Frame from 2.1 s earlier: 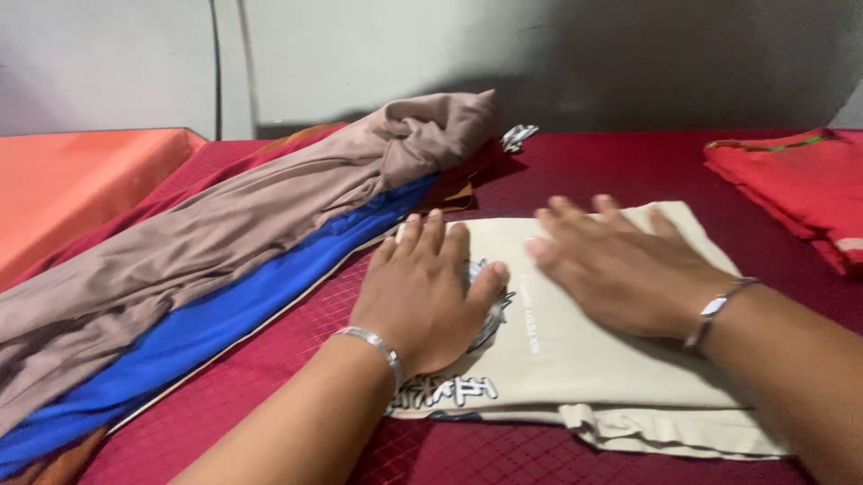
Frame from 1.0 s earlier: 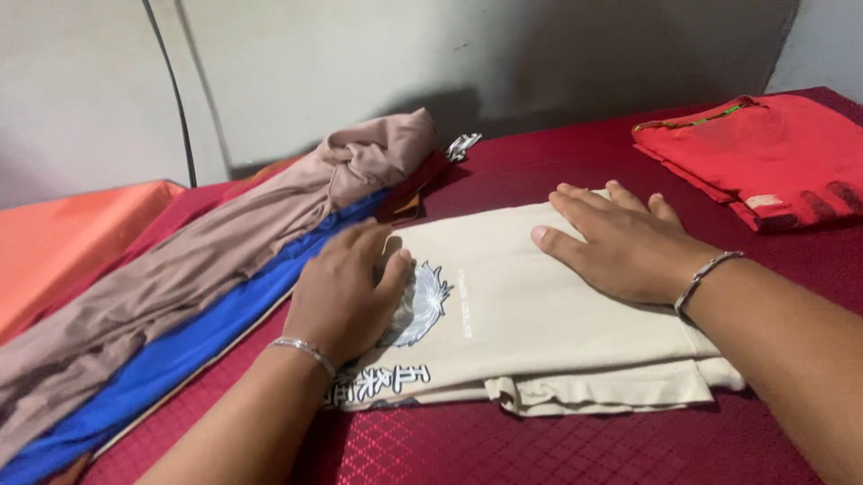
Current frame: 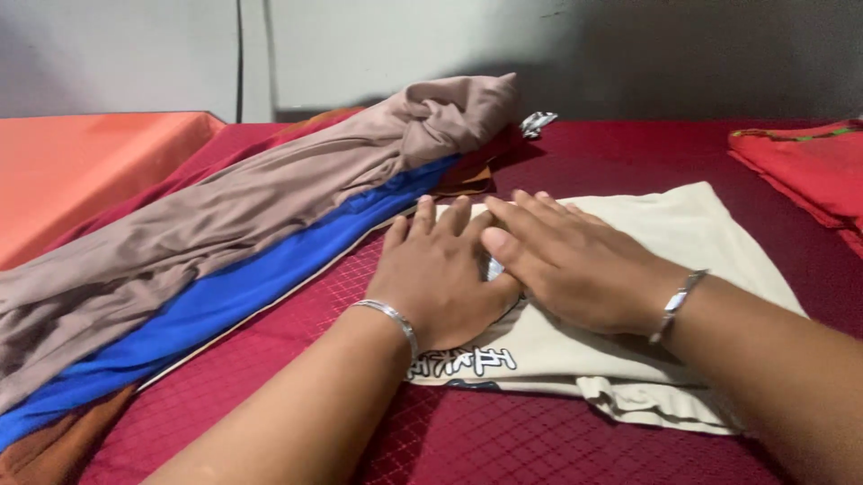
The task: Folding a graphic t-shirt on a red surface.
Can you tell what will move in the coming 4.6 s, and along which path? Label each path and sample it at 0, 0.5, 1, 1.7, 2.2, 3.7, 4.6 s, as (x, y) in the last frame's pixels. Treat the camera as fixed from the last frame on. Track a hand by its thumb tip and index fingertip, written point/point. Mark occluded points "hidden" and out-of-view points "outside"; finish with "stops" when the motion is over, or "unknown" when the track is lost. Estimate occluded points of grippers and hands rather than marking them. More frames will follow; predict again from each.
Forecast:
left hand: (520, 266)/(492, 201) (531, 258)/(492, 202) (505, 282)/(497, 207) (530, 255)/(493, 209) (525, 254)/(489, 205) (513, 260)/(470, 222) (516, 253)/(473, 214)
right hand: (495, 236)/(494, 193) (520, 225)/(535, 201) (464, 268)/(469, 208) (574, 254)/(581, 202) (604, 243)/(636, 190) (592, 267)/(617, 187) (593, 226)/(625, 181)

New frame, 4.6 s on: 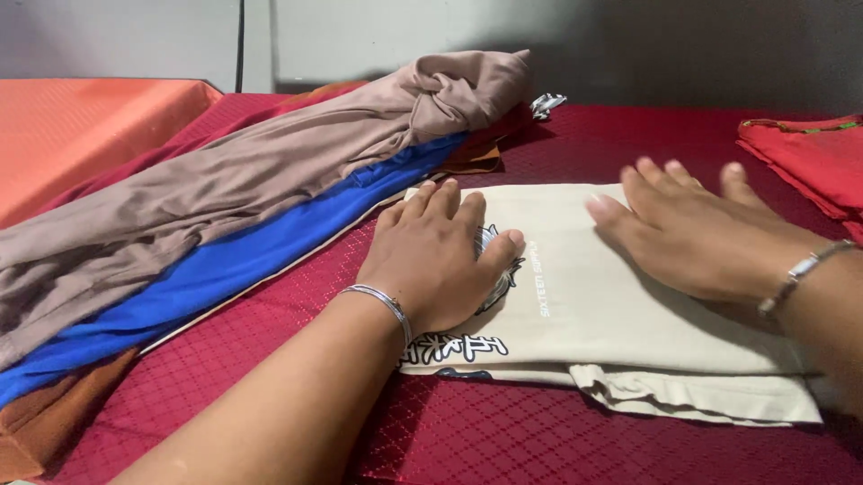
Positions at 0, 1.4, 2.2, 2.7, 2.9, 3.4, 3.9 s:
right hand: (598, 212)/(633, 168) (562, 218)/(567, 183) (580, 219)/(596, 179) (567, 192)/(603, 159) (497, 216)/(517, 175) (657, 230)/(680, 197) (528, 238)/(538, 192)

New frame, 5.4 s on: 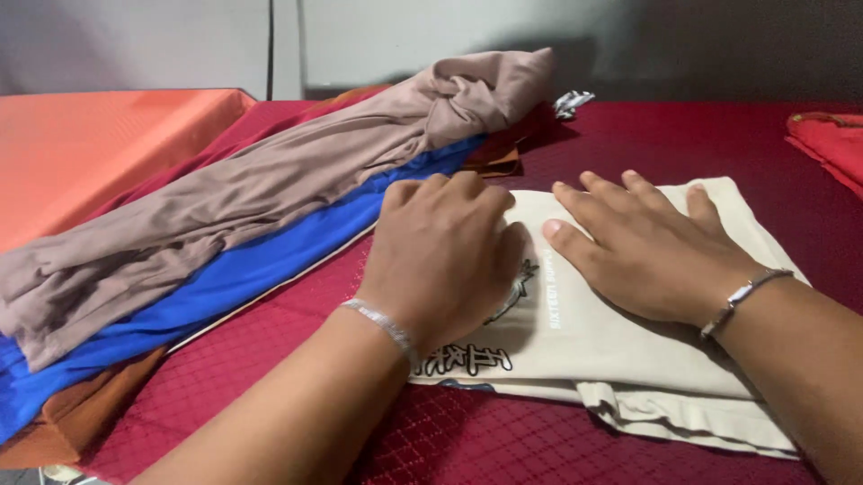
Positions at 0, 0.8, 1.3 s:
left hand: (532, 233)/(513, 202) (511, 213)/(490, 201) (509, 252)/(496, 188)
right hand: (554, 231)/(569, 188) (558, 220)/(566, 178) (468, 218)/(473, 169)

